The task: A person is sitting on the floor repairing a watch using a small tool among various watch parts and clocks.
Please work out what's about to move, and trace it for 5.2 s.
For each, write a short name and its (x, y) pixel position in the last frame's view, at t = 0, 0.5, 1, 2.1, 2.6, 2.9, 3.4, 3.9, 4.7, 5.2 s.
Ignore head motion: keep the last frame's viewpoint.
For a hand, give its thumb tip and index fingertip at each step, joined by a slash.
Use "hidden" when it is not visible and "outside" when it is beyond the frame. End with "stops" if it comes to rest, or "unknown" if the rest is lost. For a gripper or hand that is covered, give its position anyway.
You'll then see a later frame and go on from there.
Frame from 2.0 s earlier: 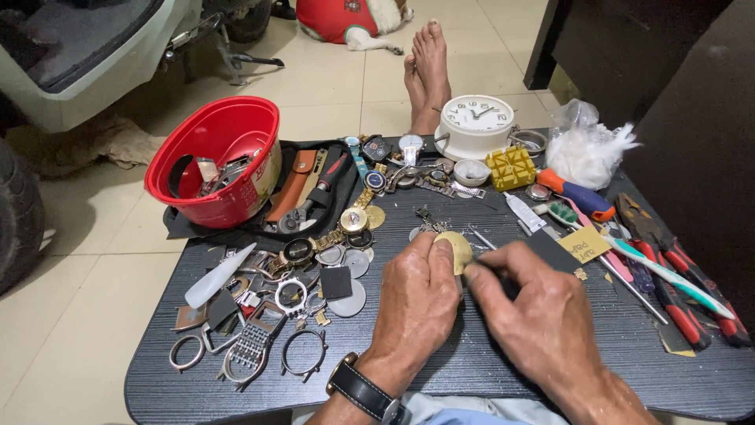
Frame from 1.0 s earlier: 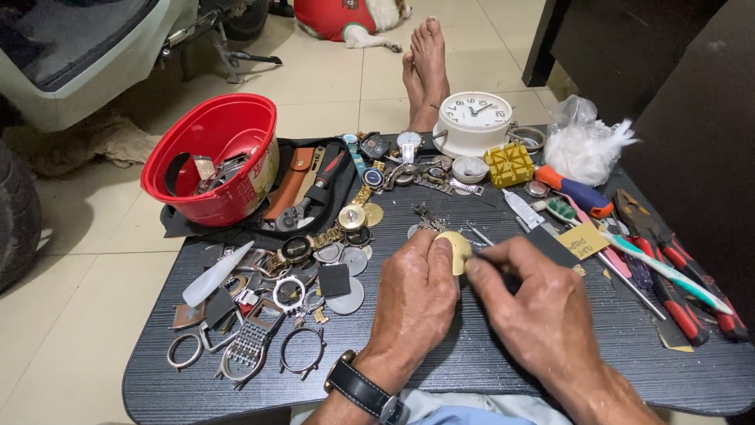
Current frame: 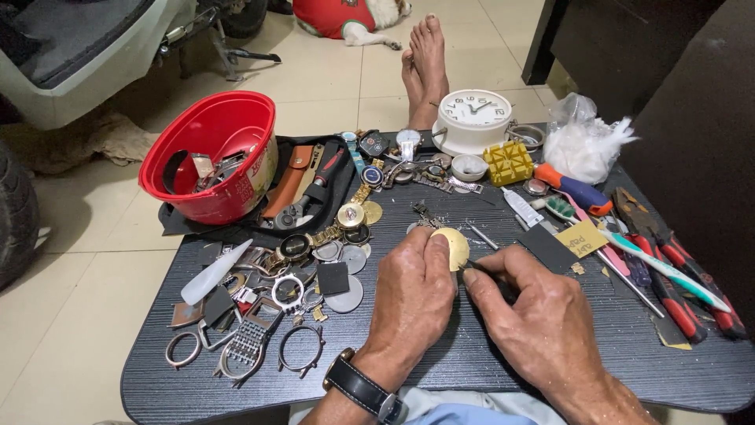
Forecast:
small dark sanding tool: (474, 267) (474, 265) (472, 253) (473, 255) (489, 243) (474, 252) (472, 249) (472, 246) (470, 244) (468, 252)
left hand: (440, 241)/(445, 262) (441, 241)/(450, 260) (444, 243)/(448, 264) (440, 239)/(451, 255) (443, 239)/(454, 255) (444, 241)/(451, 258) (443, 240)/(452, 256) (439, 239)/(451, 248) (438, 240)/(450, 255) (432, 233)/(446, 244)
right hand: (475, 283)/(479, 277) (474, 282)/(479, 277) (472, 274)/(477, 268) (468, 275)/(465, 247) (485, 258)/(488, 232) (469, 269)/(468, 248) (469, 266)/(465, 249) (471, 263)/(465, 246) (471, 260)/(465, 245) (462, 271)/(463, 239)

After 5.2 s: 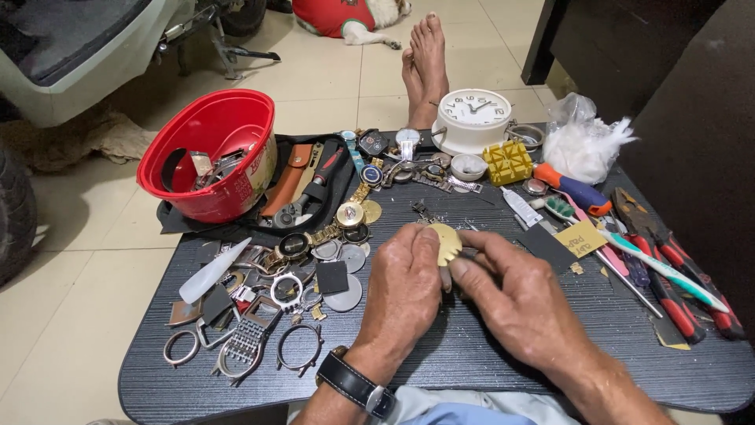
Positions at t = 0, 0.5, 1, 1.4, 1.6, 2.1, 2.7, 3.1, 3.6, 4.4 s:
round gold watch dial: (445, 243) (445, 240) (454, 224) (436, 199) (435, 185) (420, 229) (418, 299) (445, 308) (452, 267) hidden
small dark sanding tool: (466, 253) (467, 239) (479, 225) (463, 197) (462, 182) (439, 222) hidden hidden hidden hidden
left hand: (430, 234)/(444, 245) (436, 232)/(448, 246) (445, 219)/(454, 238) (424, 198)/(441, 208) (425, 186)/(442, 195) (407, 233)/(424, 234) (225, 89)/(221, 97) (239, 72)/(236, 76) (334, 19)/(344, 23) (410, 37)/(405, 51)
right hand: (460, 272)/(461, 240) (463, 253)/(458, 245) (476, 237)/(474, 230) (461, 210)/(457, 205) (459, 195)/(457, 187) (436, 232)/(435, 230) (417, 258)/(414, 256) (445, 250)/(441, 246) (470, 201)/(471, 192) (487, 40)/(503, 33)

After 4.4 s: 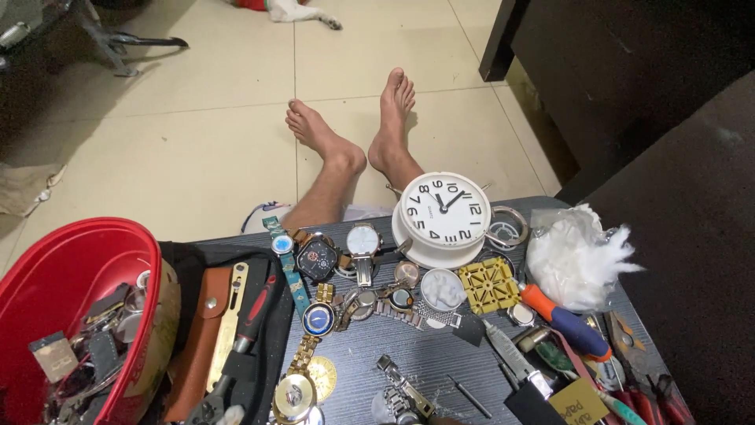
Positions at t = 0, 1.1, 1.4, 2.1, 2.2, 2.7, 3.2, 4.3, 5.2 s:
round gold watch dial: hidden (379, 322) (385, 314) (390, 310) (391, 313) (390, 313) (384, 297) (378, 287) (377, 287)
small dark sanding tool: hidden hidden hidden (411, 311) (410, 304) (413, 300) (405, 297) (396, 276) (395, 288)
left hand: (292, 106)/(289, 114) (369, 328)/(390, 327) (376, 323)/(393, 317) (380, 315)/(399, 318) (379, 315)/(396, 320) (380, 312)/(392, 326) (372, 299)/(385, 306) (367, 285)/(384, 296) (366, 286)/(382, 293)
right hand: (389, 97)/(406, 86) (387, 334)/(391, 321) (402, 330)/(398, 321) (407, 325)/(401, 307) (411, 316)/(408, 307) (409, 310)/(406, 298) (407, 305)/(398, 300) (397, 289)/(395, 272) (396, 300)/(391, 284)

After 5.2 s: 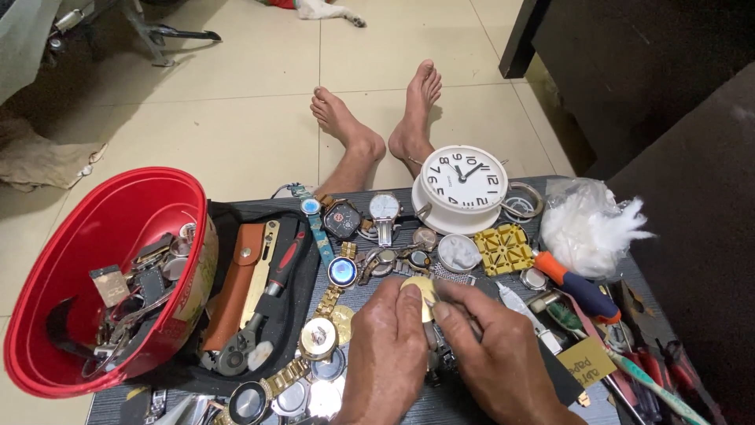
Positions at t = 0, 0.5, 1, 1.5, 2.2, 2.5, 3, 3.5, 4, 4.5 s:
round gold watch dial: (421, 295) (422, 291) (424, 295) (418, 316) (441, 261) (441, 256) (441, 263) (432, 274) (428, 297) (422, 303)
small dark sanding tool: (442, 299) (444, 294) (445, 285) (439, 306) (456, 255) (456, 253) (455, 260) (450, 275) (445, 297) (441, 309)
left hand: (410, 293)/(426, 303) (409, 289)/(425, 297) (412, 292)/(427, 304) (405, 316)/(422, 324) (436, 256)/(438, 278) (431, 252)/(439, 263) (427, 259)/(440, 270) (416, 269)/(430, 275) (411, 298)/(423, 297) (403, 303)/(419, 299)
right hand: (442, 315)/(438, 291) (440, 315)/(441, 282) (446, 304)/(445, 283) (440, 323)/(437, 302) (459, 269)/(458, 251) (463, 259)/(459, 249) (460, 267)/(455, 255) (454, 285)/(448, 271) (449, 307)/(445, 291) (446, 319)/(441, 301)

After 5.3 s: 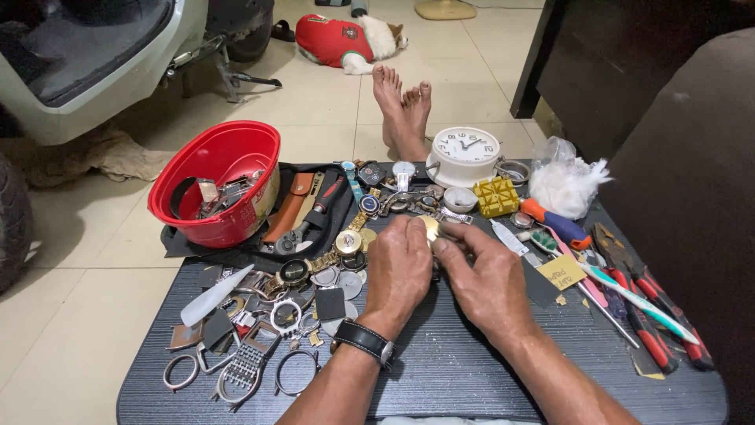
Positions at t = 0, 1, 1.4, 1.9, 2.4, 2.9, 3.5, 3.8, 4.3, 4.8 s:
round gold watch dial: (427, 228) (436, 252) (434, 249) (437, 239) (435, 245) (437, 249) (428, 243) stops
small dark sanding tool: (442, 236) (453, 243) (451, 245) (458, 245) (456, 241) (457, 243) (458, 243) (454, 249) (456, 244) (457, 243)
left hand: (409, 221)/(424, 233) (418, 241)/(434, 254) (424, 243)/(436, 256) (422, 229)/(432, 240) (431, 241)/(434, 257) (436, 245)/(435, 261) (433, 239)/(435, 245) (422, 232)/(434, 249) (427, 238)/(435, 252) (441, 246)/(439, 257)
right hand: (441, 244)/(443, 230) (460, 254)/(456, 242) (458, 254)/(455, 245) (462, 254)/(461, 246) (456, 253)/(456, 244) (459, 256)/(459, 246) stops

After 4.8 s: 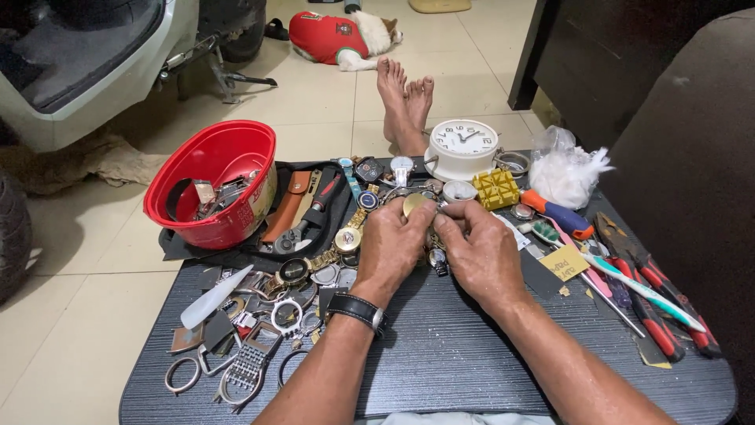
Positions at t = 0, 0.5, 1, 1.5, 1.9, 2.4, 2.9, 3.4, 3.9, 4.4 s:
left hand: (428, 208)/(428, 221) (413, 201)/(420, 218) (419, 205)/(422, 224) (419, 206)/(426, 223) (414, 210)/(419, 220) stops

